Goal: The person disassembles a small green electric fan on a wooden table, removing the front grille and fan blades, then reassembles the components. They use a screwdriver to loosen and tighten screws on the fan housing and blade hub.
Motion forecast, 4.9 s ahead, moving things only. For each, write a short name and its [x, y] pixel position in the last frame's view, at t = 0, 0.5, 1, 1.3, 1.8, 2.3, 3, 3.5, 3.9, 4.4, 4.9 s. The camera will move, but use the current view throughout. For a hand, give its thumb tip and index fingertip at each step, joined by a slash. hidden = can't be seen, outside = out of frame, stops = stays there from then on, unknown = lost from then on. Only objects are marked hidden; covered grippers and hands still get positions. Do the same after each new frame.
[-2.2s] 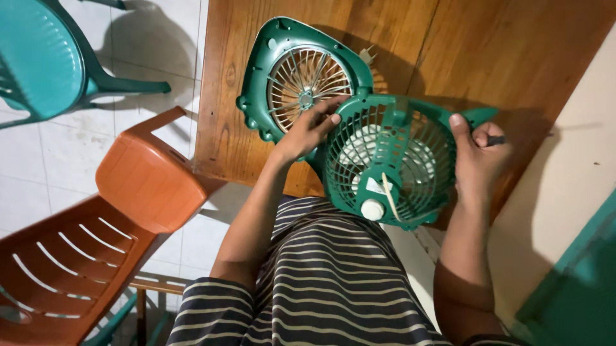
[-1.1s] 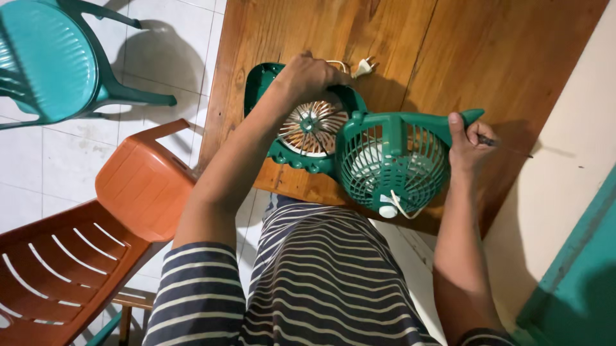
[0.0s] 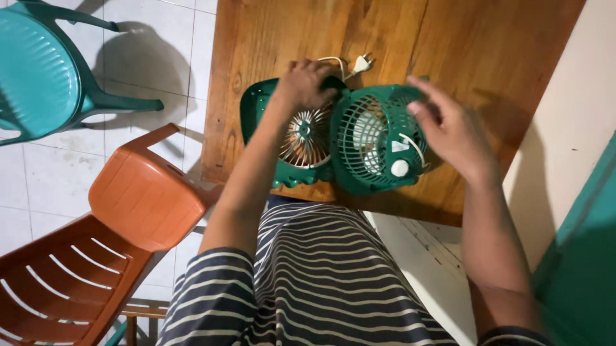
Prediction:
green fan front cover with white grille: [300, 130] [308, 140] stops
left hand: [334, 99]/[335, 68] [345, 116]/[337, 80] [341, 120]/[336, 83] [341, 120]/[337, 84] [339, 120]/[340, 86] [340, 120]/[345, 93] stops
right hand: [414, 106]/[411, 91] [369, 105]/[370, 105] [365, 108]/[365, 107] [362, 112]/[362, 107] [370, 112]/[359, 105] [361, 100]/[366, 97] [365, 107]/[362, 100] [369, 105]/[370, 106] [360, 105]/[368, 108] [361, 103]/[361, 99] [369, 111]/[360, 104]

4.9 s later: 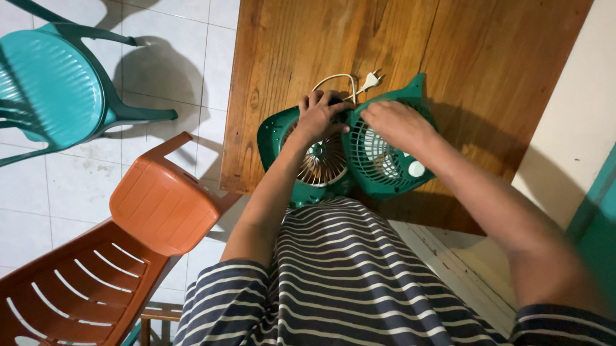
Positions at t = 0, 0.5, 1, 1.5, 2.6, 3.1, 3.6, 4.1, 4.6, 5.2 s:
left hand: [347, 133]/[353, 108] [349, 133]/[356, 107] [349, 133]/[356, 107] [350, 133]/[356, 107] [360, 119]/[362, 112] [360, 115]/[368, 98] [367, 117]/[369, 101] [338, 121]/[338, 113] [352, 128]/[337, 125] [352, 124]/[337, 124]
right hand: [378, 123]/[368, 115] [372, 111]/[375, 112] [369, 117]/[377, 123] [371, 121]/[372, 120] [364, 112]/[374, 116] [378, 114]/[368, 112] [365, 111]/[369, 106] [363, 119]/[360, 106] [375, 116]/[367, 107] [369, 123]/[369, 112]

